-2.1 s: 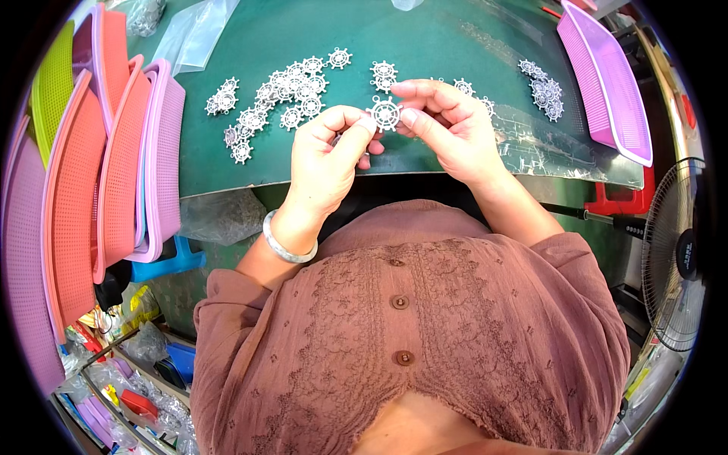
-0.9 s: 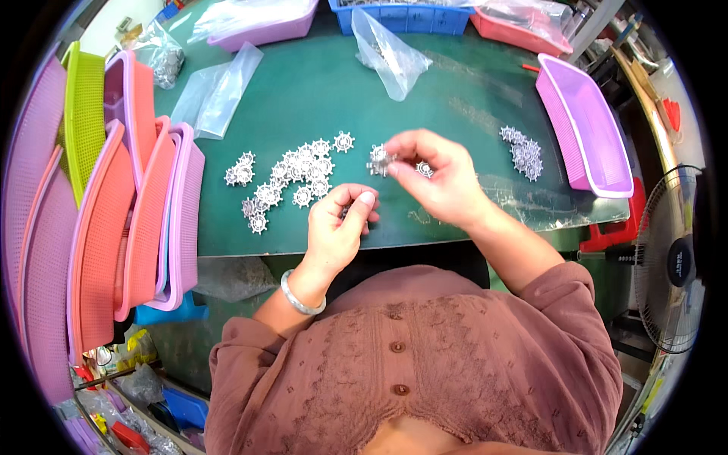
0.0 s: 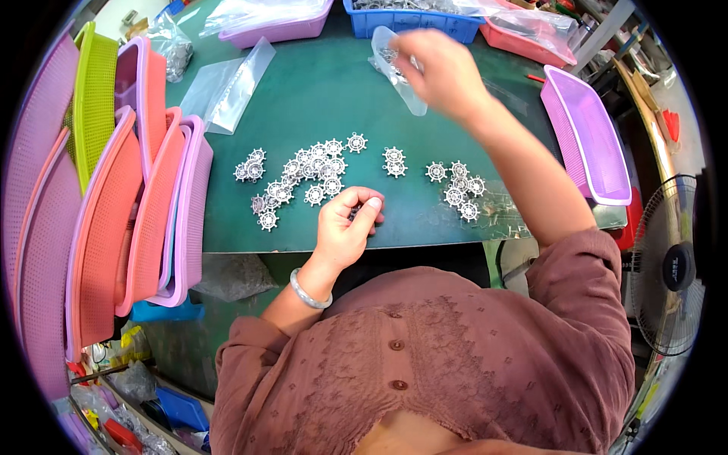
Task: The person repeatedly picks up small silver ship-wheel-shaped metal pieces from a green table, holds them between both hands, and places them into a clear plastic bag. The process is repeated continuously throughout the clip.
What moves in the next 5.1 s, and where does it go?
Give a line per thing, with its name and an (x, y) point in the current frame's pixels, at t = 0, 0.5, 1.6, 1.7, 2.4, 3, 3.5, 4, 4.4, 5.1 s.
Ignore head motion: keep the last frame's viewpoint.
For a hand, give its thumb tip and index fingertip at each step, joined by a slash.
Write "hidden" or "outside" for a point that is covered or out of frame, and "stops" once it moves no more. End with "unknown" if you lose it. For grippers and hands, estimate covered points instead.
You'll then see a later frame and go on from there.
silver ship-wheel charm: (394, 156) (394, 156) (390, 181) (390, 181) (399, 185) (399, 187) (399, 193) (397, 195) (398, 194) (400, 191)
silver ship-wheel charm: hidden hidden hidden hidden hidden (361, 208) (362, 210) (363, 211) (363, 213) (371, 221)
left hand: (375, 202)/(381, 202) (379, 204)/(384, 204) (383, 188)/(384, 183) (383, 188)/(384, 183) (381, 191)/(385, 185) (390, 199)/(386, 191) (387, 200)/(386, 193) stops
right hand: (399, 65)/(395, 48) (403, 162)/(380, 143) (404, 185)/(392, 138) (404, 184)/(392, 137) (406, 190)/(395, 158) (410, 191)/(403, 162) (405, 199)/(397, 174) (410, 195)/(401, 173) stops

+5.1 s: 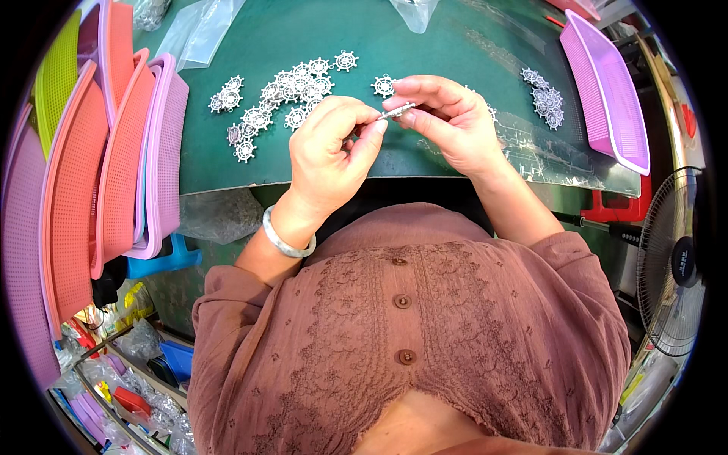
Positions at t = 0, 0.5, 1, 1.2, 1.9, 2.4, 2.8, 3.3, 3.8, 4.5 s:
silver ship-wheel charm: (396, 111) (391, 112) (390, 111) (390, 111) (384, 112) (380, 113) (380, 111) hidden hidden hidden
silver ship-wheel charm: (384, 86) (384, 86) (384, 86) (384, 86) (384, 86) (384, 86) (384, 86) (384, 86) (384, 86) (382, 103)
right hand: (408, 115)/(395, 88) (409, 115)/(399, 90) (411, 122)/(406, 77) (410, 123)/(405, 76) (404, 121)/(403, 73) (401, 121)/(398, 76) (401, 121)/(399, 78) outside (392, 51)/(373, 29) (394, 106)/(368, 59)

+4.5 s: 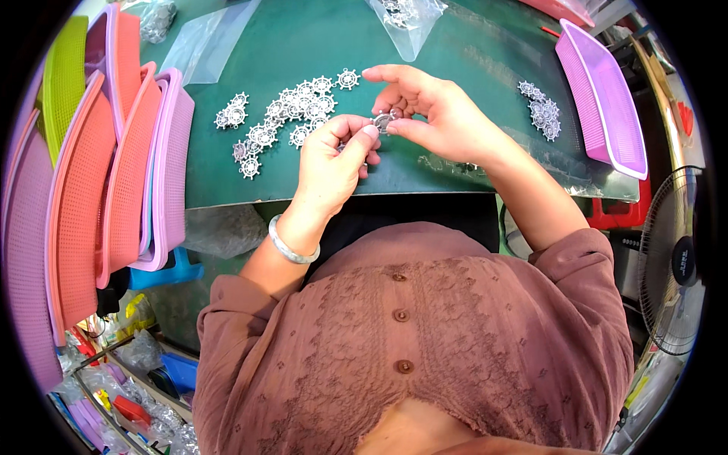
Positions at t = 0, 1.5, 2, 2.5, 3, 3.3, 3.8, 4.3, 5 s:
silver ship-wheel charm: (383, 122) (395, 127) (395, 127) (389, 132) (390, 139) (394, 140) (392, 139) (391, 137) (330, 110)
silver ship-wheel charm: hidden (368, 169) (347, 151) (354, 155) (355, 158) (356, 160) (358, 164) (357, 163) (308, 129)
left hand: (371, 130)/(375, 130) (375, 135)/(386, 135) (375, 134)/(380, 123) (387, 146)/(384, 131) (380, 144)/(381, 135) (382, 146)/(384, 138) (382, 146)/(380, 140) (383, 145)/(380, 140) (327, 114)/(323, 114)
right hand: (395, 124)/(370, 79) (414, 113)/(402, 90) (410, 128)/(403, 89) (408, 133)/(402, 91) (403, 142)/(398, 98) stops

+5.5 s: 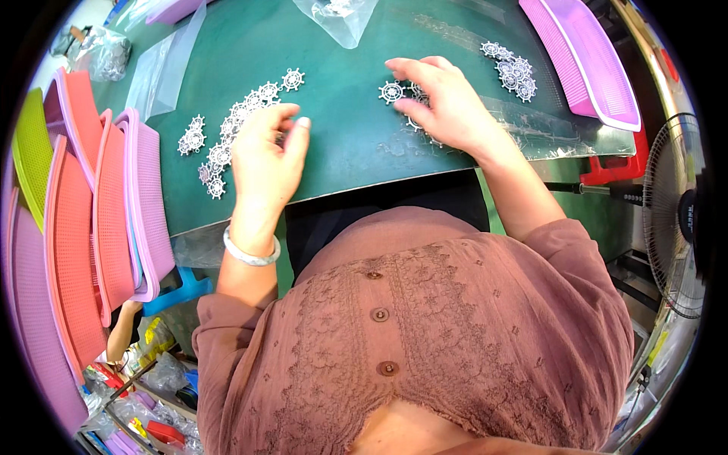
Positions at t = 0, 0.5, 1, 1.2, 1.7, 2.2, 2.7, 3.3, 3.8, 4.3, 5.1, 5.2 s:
silver ship-wheel charm: (391, 92) (377, 108) (372, 112) (372, 114) (370, 119) (371, 120) (376, 127) (377, 125) (377, 130) stops
silver ship-wheel charm: (287, 144) (317, 150) (349, 157) (348, 157) (339, 152) (330, 147) (331, 150) (331, 153) hidden hidden hidden hidden
left hand: (300, 123)/(293, 110) (363, 122)/(366, 119) (361, 121)/(367, 124) (360, 122)/(368, 123) (357, 128)/(359, 120) (362, 135)/(360, 125) (356, 135)/(356, 127) (365, 138)/(361, 129) (361, 145)/(358, 139) stops
right hand: (404, 101)/(393, 67) (392, 119)/(377, 68) (394, 123)/(382, 71) (400, 113)/(386, 70) (386, 123)/(374, 80) (385, 125)/(377, 87) (384, 132)/(369, 90) (387, 132)/(373, 85) (385, 139)/(364, 95) (386, 132)/(371, 90) stops

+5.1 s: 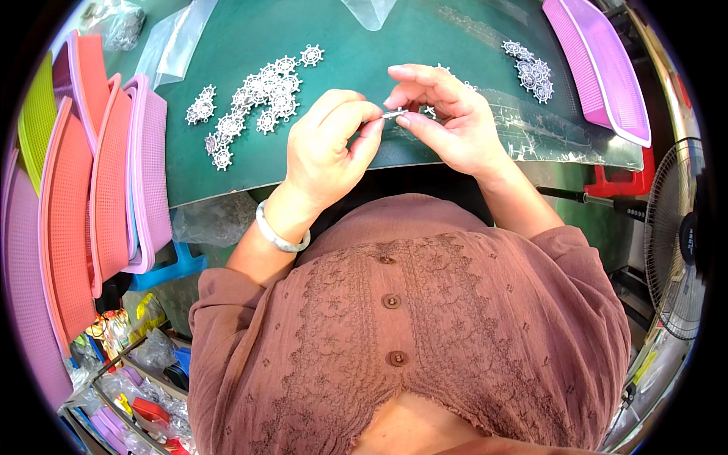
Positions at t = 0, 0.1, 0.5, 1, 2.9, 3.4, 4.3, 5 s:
silver ship-wheel charm: (392, 114) (390, 115) (396, 111) (397, 111) (383, 116) (381, 118) (381, 102) (376, 100)
left hand: (376, 124)/(374, 116) (379, 125)/(376, 116) (379, 122)/(376, 114) (380, 124)/(378, 117) (371, 122)/(386, 112) (367, 125)/(385, 114) (359, 104)/(367, 110) (357, 103)/(364, 101)
right hand: (405, 118)/(392, 74) (405, 119)/(395, 74) (412, 113)/(403, 63) (412, 112)/(403, 64) (397, 124)/(381, 88) (395, 125)/(382, 87) (397, 103)/(387, 72) (393, 97)/(376, 84)

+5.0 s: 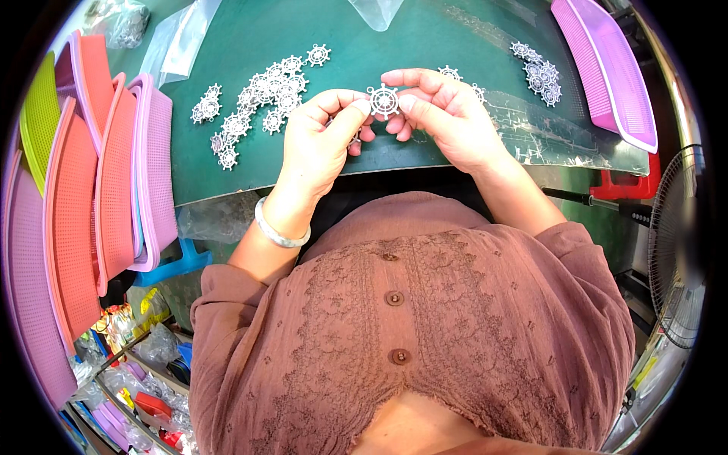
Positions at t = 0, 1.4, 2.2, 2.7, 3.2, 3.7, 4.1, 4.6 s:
silver ship-wheel charm: (383, 101) (359, 102) (368, 109) (370, 110) (371, 108) (371, 107) (363, 112) (305, 93)
left hand: (363, 104)/(371, 102) (342, 99)/(364, 83) (348, 104)/(367, 89) (343, 104)/(363, 101) (351, 111)/(369, 102) (349, 106)/(369, 102) (354, 111)/(360, 102) (310, 95)/(305, 74)
right hand: (400, 99)/(383, 85) (389, 122)/(374, 88) (391, 120)/(384, 84) (392, 119)/(385, 85) (394, 118)/(386, 83) (394, 117)/(386, 83) (395, 117)/(384, 88) (460, 99)/(452, 69)

